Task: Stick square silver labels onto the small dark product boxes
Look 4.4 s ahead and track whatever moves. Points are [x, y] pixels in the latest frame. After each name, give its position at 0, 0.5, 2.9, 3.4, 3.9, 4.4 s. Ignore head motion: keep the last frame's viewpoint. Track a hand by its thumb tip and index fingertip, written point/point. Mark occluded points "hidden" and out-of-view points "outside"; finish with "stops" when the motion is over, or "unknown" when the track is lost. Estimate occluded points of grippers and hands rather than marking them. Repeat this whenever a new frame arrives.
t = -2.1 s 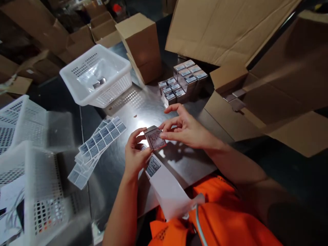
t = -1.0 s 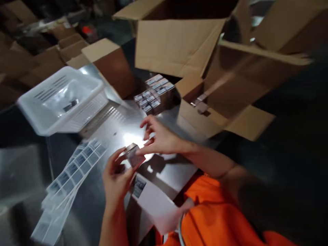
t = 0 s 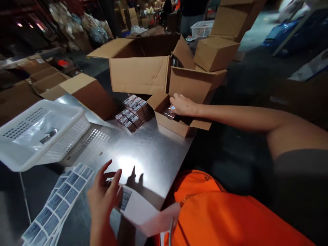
small dark product box: hidden hidden [88, 191] [112, 181] stops
white label backing strip: [143, 212] [143, 212] [117, 238] [120, 240] stops
left hand: [121, 169]/[110, 162] [111, 165]/[107, 162] [109, 181]/[104, 179] [115, 191]/[111, 172] stops
right hand: [173, 111]/[172, 104] [175, 107]/[176, 109] [103, 188]/[89, 193] [110, 176]/[111, 162] [110, 181]/[114, 160] [112, 175]/[115, 156]

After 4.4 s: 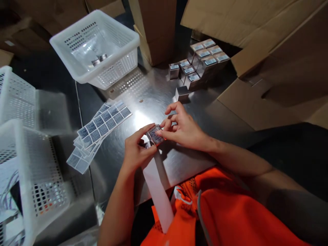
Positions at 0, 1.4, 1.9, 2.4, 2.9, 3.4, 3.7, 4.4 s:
small dark product box: [155, 135] [123, 121] [149, 129] [158, 136] [158, 137] [156, 136] [156, 144] [273, 93]
white label backing strip: [158, 191] [168, 125] [175, 182] stops
square silver label: [156, 135] [121, 119] hidden hidden hidden hidden hidden hidden
square silver label: hidden hidden [168, 124] [163, 137] [162, 138] [160, 136] [157, 147] hidden
left hand: [153, 143]/[153, 125] [131, 123]/[123, 123] [156, 139]/[139, 126] [162, 146]/[145, 131] [162, 146]/[145, 131] [162, 144]/[146, 130] [160, 149]/[146, 132] [160, 136]/[153, 133]
right hand: [158, 130]/[166, 112] [143, 155]/[145, 156] [170, 120]/[172, 102] [167, 132]/[170, 109] [167, 133]/[170, 110] [163, 132]/[169, 108] [168, 150]/[156, 117] [277, 110]/[267, 98]

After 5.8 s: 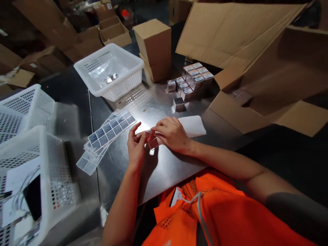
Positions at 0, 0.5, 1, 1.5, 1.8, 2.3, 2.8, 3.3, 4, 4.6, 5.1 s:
small dark product box: [178, 104] [178, 104] [172, 110] [154, 134] [155, 135] [158, 135] [157, 135] [129, 129] [132, 131] [133, 126] [155, 135]
white label backing strip: [179, 128] [168, 126] [171, 173] [174, 169] [174, 169] [174, 169] [174, 169] [170, 146] [166, 136] [165, 136] [180, 162]
square silver label: hidden [151, 149] [169, 110] [166, 117] [162, 123] [159, 133] [158, 135] [129, 127] [131, 129] [132, 125] hidden
square silver label: hidden hidden hidden hidden hidden hidden hidden hidden hidden [141, 165] [160, 133]
left hand: [147, 130]/[140, 124] [145, 134]/[137, 126] [146, 136]/[143, 131] [158, 139]/[149, 127] [158, 138]/[149, 128] [158, 140]/[151, 129] [159, 140]/[151, 129] [137, 129]/[123, 130] [137, 129]/[127, 132] [139, 128]/[128, 126] [158, 141]/[147, 126]
right hand: [154, 133]/[151, 130] [156, 141]/[157, 142] [171, 112]/[169, 84] [158, 123]/[159, 109] [164, 119]/[166, 114] [161, 131]/[164, 116] [159, 131]/[163, 116] [146, 159]/[145, 149] [144, 148]/[144, 149] [149, 161]/[149, 165] [163, 127]/[162, 114]

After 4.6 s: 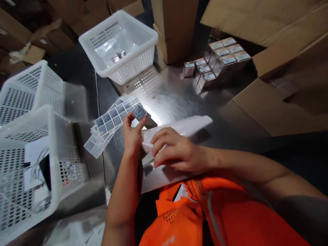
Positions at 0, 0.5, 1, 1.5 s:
small dark product box: [140, 114] [167, 126] stops
white label backing strip: [177, 130] [193, 164] stops
square silver label: [148, 161] [172, 126] [170, 128] [171, 129]
left hand: [147, 117]/[135, 113] [167, 135]/[156, 116] stops
right hand: [157, 158]/[156, 161] [177, 120]/[176, 103] [174, 123]/[178, 106] [175, 123]/[181, 106]

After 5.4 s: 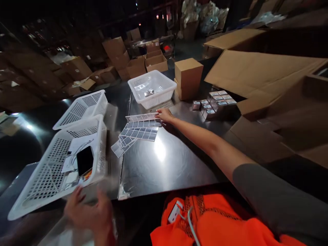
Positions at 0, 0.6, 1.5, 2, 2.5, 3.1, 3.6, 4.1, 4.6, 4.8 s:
small dark product box: [209, 115] [209, 115] [206, 115] [188, 131] [182, 139] [184, 140] [184, 141] [165, 130] [165, 134] [162, 131]
sheet of square silver labels: [143, 118] [152, 153] [152, 163] [163, 165] [163, 165] [163, 165] [163, 165] [158, 162] [156, 158] [157, 156]
square silver label: hidden hidden [205, 98] [188, 120] [191, 130] [187, 137] [186, 140] [166, 129] hidden hidden
right hand: [153, 116]/[155, 115] [180, 146]/[180, 145] [209, 113]/[198, 104] [191, 130]/[183, 125] [195, 130]/[195, 124] [189, 137]/[195, 126] [187, 136]/[195, 126] [178, 155]/[174, 148] [182, 151]/[174, 150] [182, 157]/[177, 158]

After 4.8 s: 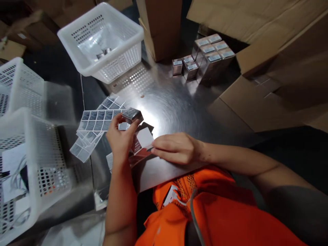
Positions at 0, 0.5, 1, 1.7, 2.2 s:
small dark product box: [132, 116] [158, 126] [163, 126] [164, 127] [295, 78]
sheet of square silver labels: [133, 149] [145, 158] stops
left hand: [136, 121]/[126, 115] [159, 134]/[149, 118] [159, 134]/[153, 118] [156, 135]/[152, 119] [151, 143]/[150, 131]
right hand: [160, 156]/[154, 158] [173, 121]/[171, 104] [170, 126]/[177, 102] [168, 124]/[177, 102] [281, 94]/[299, 62]

